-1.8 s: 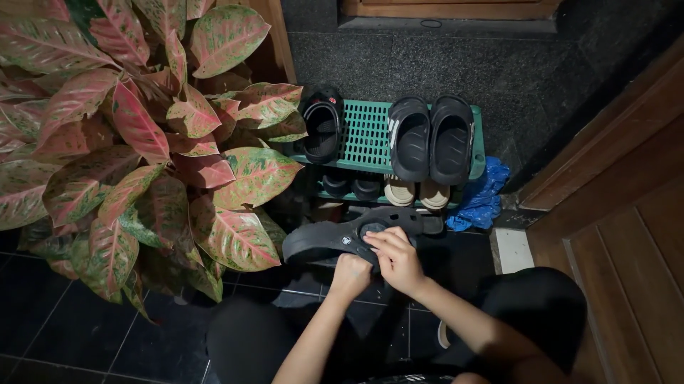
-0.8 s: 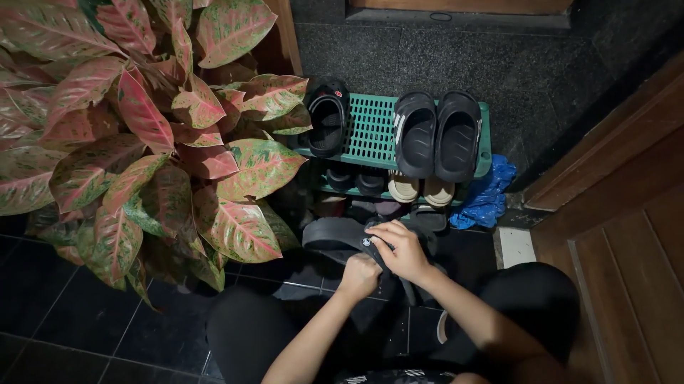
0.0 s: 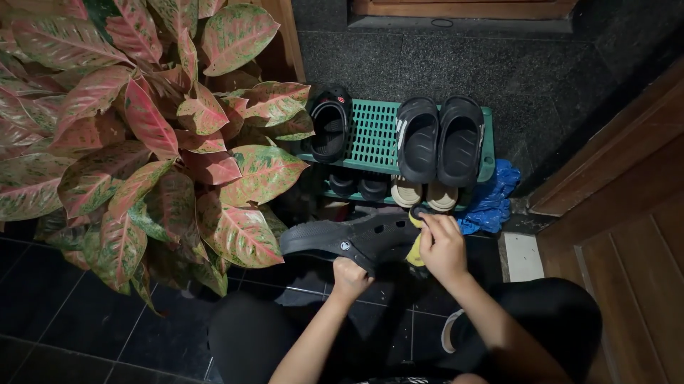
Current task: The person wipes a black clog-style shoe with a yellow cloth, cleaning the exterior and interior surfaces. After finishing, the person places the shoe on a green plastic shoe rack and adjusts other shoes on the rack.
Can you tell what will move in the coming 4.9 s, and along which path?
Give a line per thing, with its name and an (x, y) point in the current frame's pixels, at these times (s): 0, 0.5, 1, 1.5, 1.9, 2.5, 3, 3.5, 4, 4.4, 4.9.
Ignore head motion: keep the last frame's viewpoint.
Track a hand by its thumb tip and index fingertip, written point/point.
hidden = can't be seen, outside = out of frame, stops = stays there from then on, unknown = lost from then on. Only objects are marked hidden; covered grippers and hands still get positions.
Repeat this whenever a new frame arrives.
black clog with red charms: (353, 237) (356, 238) (361, 230) (357, 228) (362, 232) (363, 232) (339, 228) (339, 224) (327, 221) (334, 217) (337, 236)
yellow and grey cloth: (417, 247) (398, 249) (409, 242) (431, 227) (416, 230) (396, 249) (372, 283) (382, 281) (362, 272) (382, 276) (392, 274)
left hand: (370, 267)/(371, 263) (380, 262)/(380, 258) (383, 252)/(379, 254) (362, 240)/(360, 237) (367, 244)/(368, 242) (351, 238)/(354, 233) (322, 229)/(332, 223) (368, 250)/(372, 242) (313, 223)/(316, 216) (334, 227)/(335, 223) (345, 227)/(350, 243)
right hand: (425, 225)/(421, 213) (402, 243)/(395, 229) (419, 226)/(412, 210) (447, 210)/(446, 199) (415, 217)/(413, 200) (403, 233)/(402, 221) (378, 271)/(366, 257) (380, 242)/(371, 226) (364, 292)/(350, 278) (375, 245)/(371, 232) (389, 231)/(386, 222)

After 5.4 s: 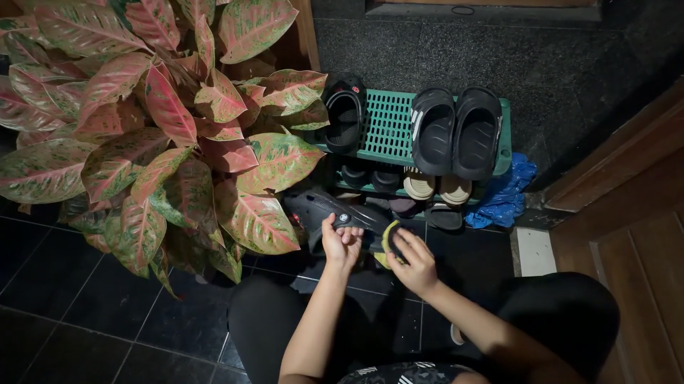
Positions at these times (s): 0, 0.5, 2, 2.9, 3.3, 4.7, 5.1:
black clog with red charms: (337, 219) (383, 230) (373, 234) (409, 230) (386, 220) (340, 216) (352, 220)
yellow and grey cloth: (387, 247) (436, 216) (426, 261) (434, 250) (429, 242) (409, 281) (416, 262)
left hand: (330, 214)/(337, 235) (395, 237)/(405, 248) (356, 217)/(362, 221) (408, 271)/(376, 208) (387, 256)/(356, 199) (322, 236)/(345, 211) (328, 221)/(362, 209)
right hand: (390, 250)/(395, 235) (433, 207)/(438, 202) (430, 254)/(413, 239) (432, 226)/(436, 226) (440, 218)/(437, 215) (414, 241)/(414, 235) (418, 249)/(414, 229)

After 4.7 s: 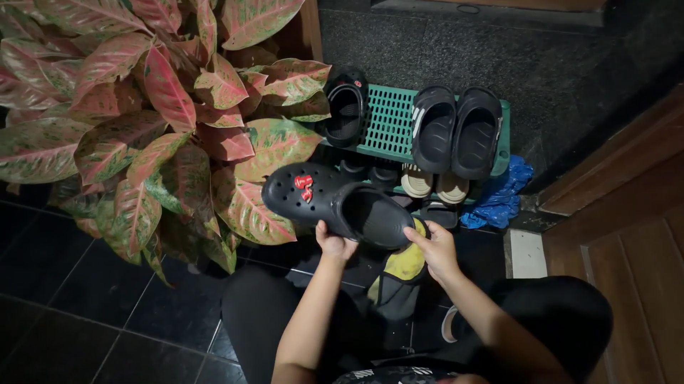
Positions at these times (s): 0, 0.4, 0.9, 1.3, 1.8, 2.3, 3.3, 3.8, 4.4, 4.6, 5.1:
black clog with red charms: (337, 205) (349, 209) (350, 206) (357, 216) (362, 208) (345, 210) (364, 211) (379, 218) (365, 218) (364, 217) (372, 218)
yellow and grey cloth: (403, 269) (410, 249) (394, 257) (396, 278) (390, 267) (389, 265) (398, 268) (403, 292) (398, 274) (399, 284) (393, 279)
left hand: (318, 223)/(342, 200) (325, 209)/(359, 199) (347, 218)/(365, 212) (339, 218)/(369, 214) (359, 229)/(382, 227) (336, 222)/(356, 212) (356, 230)/(382, 226) (368, 235)/(389, 233) (352, 225)/(373, 220) (348, 226)/(370, 219) (369, 245)/(383, 236)
right hand: (409, 230)/(409, 224) (413, 236)/(409, 216) (400, 263)/(386, 245) (396, 260)/(386, 252) (380, 235)/(378, 231) (398, 266)/(372, 257) (388, 236)/(385, 232) (385, 254)/(383, 247) (407, 277)/(389, 262) (405, 274)/(389, 268) (388, 248)/(383, 233)

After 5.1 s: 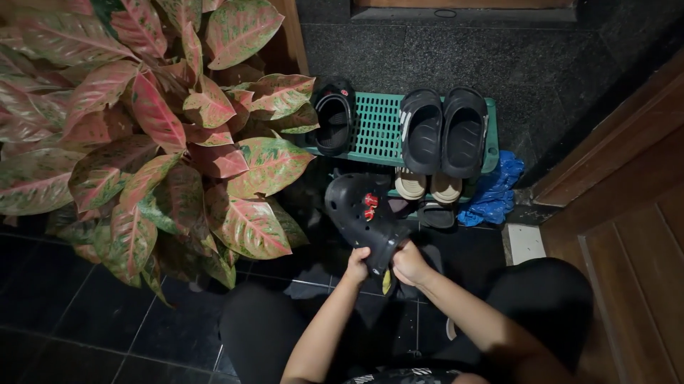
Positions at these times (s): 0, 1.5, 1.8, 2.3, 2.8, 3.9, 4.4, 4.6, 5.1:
black clog with red charms: (366, 221) (366, 218) (367, 218) (372, 220) (374, 218) (338, 218) (373, 228) (370, 230) (366, 228)
yellow and grey cloth: (388, 279) (405, 235) (401, 226) (404, 244) (401, 230) (431, 226) (406, 225) (412, 234) (419, 251)
left hand: (364, 247)/(377, 238) (359, 244)/(364, 220) (366, 244)/(367, 221) (373, 243)/(373, 228) (378, 236)/(371, 223) (314, 228)/(349, 202) (356, 242)/(380, 232) (352, 235)/(375, 229) (345, 231)/(371, 225)
right hand: (382, 250)/(376, 235) (414, 228)/(402, 218) (412, 250)/(393, 245) (412, 240)/(399, 234) (398, 265)/(382, 259) (453, 211)/(447, 200) (414, 240)/(402, 230) (422, 227)/(409, 217) (398, 243)/(409, 237)

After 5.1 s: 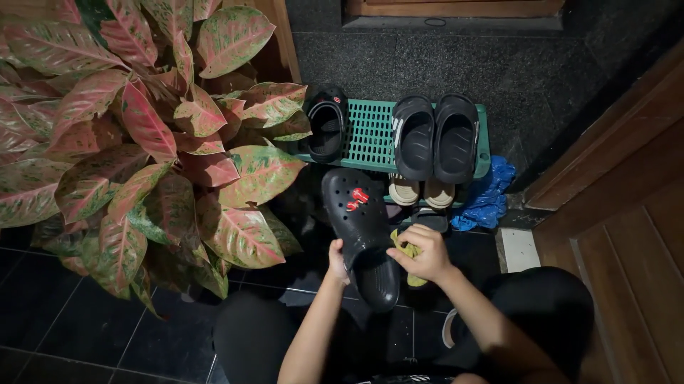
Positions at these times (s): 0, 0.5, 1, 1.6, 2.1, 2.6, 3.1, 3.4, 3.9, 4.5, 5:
black clog with red charms: (361, 235) (361, 229) (365, 182) (369, 139) (369, 131) stops
yellow and grey cloth: (410, 258) (418, 276) (383, 263) (380, 198) (378, 192) (384, 243) (388, 282) (385, 276) stops
black slide sandal with white stripes: (431, 221) (431, 221) (431, 221) (431, 221) (431, 221) (431, 221) (431, 221) (431, 221) (428, 225) (425, 247) (434, 278)
left hand: (338, 239)/(364, 232) (340, 231)/(366, 226) (333, 190)/(356, 189) (370, 168)/(346, 159) (374, 158)/(349, 150) (378, 220)/(368, 221) (389, 255)/(386, 254) (396, 245)/(389, 243) (399, 239)/(392, 238) (416, 271)/(410, 271) (439, 305)/(415, 294)
right hand: (390, 251)/(401, 244) (388, 256)/(394, 248) (374, 221)/(383, 235) (374, 161)/(371, 174) (377, 155)/(374, 170) (385, 216)/(382, 221) (409, 244)/(407, 248) (438, 218)/(435, 226) (434, 227)/(430, 228) (434, 268)/(432, 268) (439, 310)/(433, 309)

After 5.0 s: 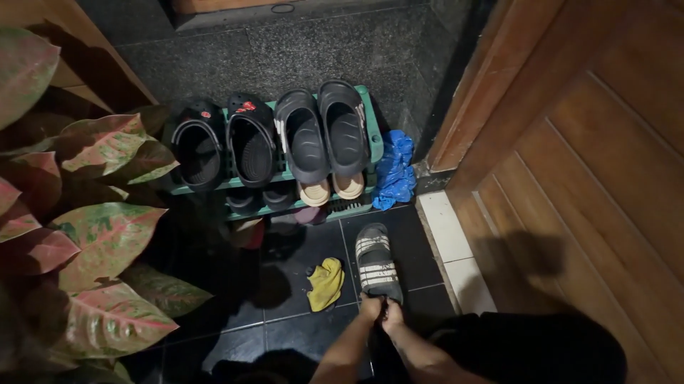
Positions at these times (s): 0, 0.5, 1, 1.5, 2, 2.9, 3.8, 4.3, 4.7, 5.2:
black slide sandal with white stripes: (377, 266) (403, 244) stops
mauve sandal: (309, 215) (309, 215) (309, 215) (310, 219) (313, 225) (356, 250) (374, 250) stops
left hand: (383, 297)/(360, 293) (402, 277)/(388, 266) (359, 253)/(347, 255) (300, 217)/(301, 224) (303, 220)/(300, 218) (344, 276)/(338, 272) (358, 291)/(356, 296) (305, 255)/(306, 257) (293, 233)/(290, 230) (286, 233)/(287, 236)
right hand: (388, 298)/(382, 299) (403, 268)/(395, 265) (379, 254)/(370, 251) (323, 214)/(328, 218) (324, 222)/(321, 226) (360, 276)/(356, 277) (392, 277)/(402, 280) (308, 238)/(317, 235) (297, 220)/(298, 224) (300, 236)/(303, 242)

